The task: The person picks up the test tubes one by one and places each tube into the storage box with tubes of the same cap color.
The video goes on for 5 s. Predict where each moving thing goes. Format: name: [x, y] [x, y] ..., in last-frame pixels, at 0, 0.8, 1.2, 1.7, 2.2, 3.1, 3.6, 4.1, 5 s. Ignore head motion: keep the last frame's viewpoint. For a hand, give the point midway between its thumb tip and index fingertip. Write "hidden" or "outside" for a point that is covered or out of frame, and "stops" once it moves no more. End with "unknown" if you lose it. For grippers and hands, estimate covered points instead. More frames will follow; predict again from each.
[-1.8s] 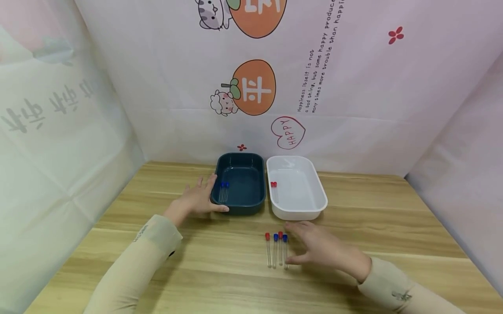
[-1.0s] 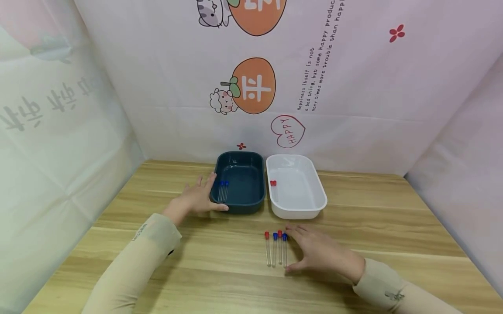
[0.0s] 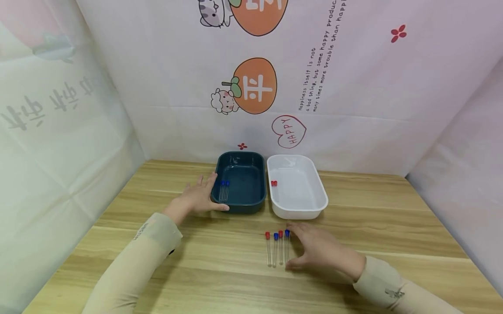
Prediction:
clear test tube with blue cap: [288, 247] [293, 240] [293, 232] [290, 216] [287, 203] [271, 187] [261, 182] [252, 179] [236, 184]
right hand: [291, 244] [297, 235] [297, 228] [296, 214] [293, 201] [276, 185] [265, 181] [256, 179] [240, 183]

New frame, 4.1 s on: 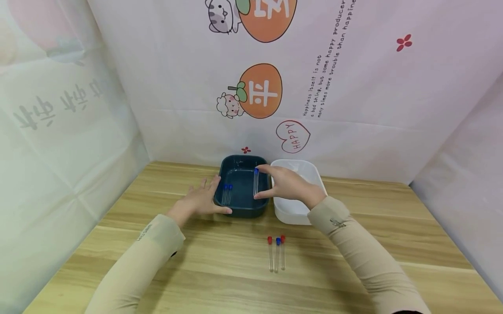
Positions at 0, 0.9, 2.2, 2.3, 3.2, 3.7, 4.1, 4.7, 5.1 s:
clear test tube with blue cap: [256, 182] [240, 187] [233, 191] stops
right hand: [260, 182] [244, 186] [238, 189] [238, 189] [238, 192] [238, 194] [239, 193] [238, 189] [239, 184]

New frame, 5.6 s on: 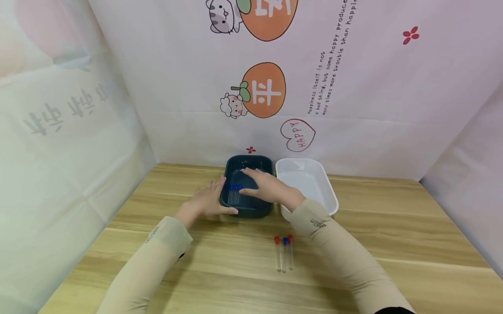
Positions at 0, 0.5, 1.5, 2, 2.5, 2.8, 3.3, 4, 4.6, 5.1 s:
right hand: [246, 181] [251, 187] [277, 206] [291, 225] [298, 243] [296, 248] [295, 251] [295, 249] [296, 246] [298, 246]

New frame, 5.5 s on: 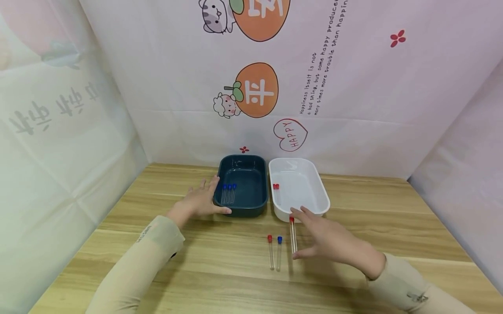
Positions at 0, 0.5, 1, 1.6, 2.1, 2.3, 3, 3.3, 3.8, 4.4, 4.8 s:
clear test tube with red cap: [293, 237] [301, 220] [301, 202] [298, 192] [295, 189] [292, 188] [287, 192] [286, 192] [284, 195] stops
right hand: [297, 232] [304, 217] [305, 201] [302, 193] [298, 188] [295, 188] [291, 192] [289, 192] [287, 194] stops

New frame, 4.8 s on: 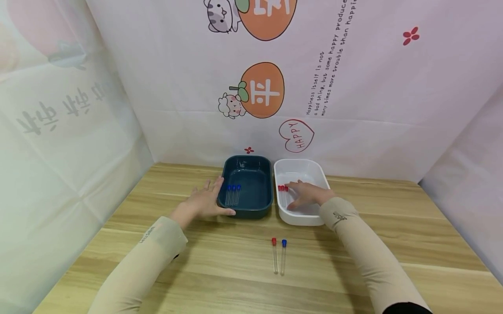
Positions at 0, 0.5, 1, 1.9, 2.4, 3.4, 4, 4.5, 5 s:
right hand: [291, 197] [291, 196] [300, 192] [314, 189] [314, 206] [292, 247] [288, 254] stops

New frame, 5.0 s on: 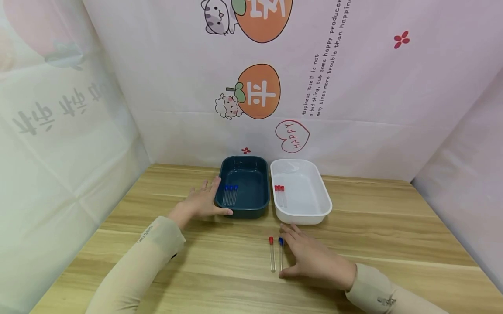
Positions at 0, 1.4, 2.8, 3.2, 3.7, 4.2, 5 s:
clear test tube with blue cap: [281, 256] [281, 239] hidden [252, 193] [247, 190] [246, 189] [244, 192]
right hand: [285, 254] [284, 235] unknown

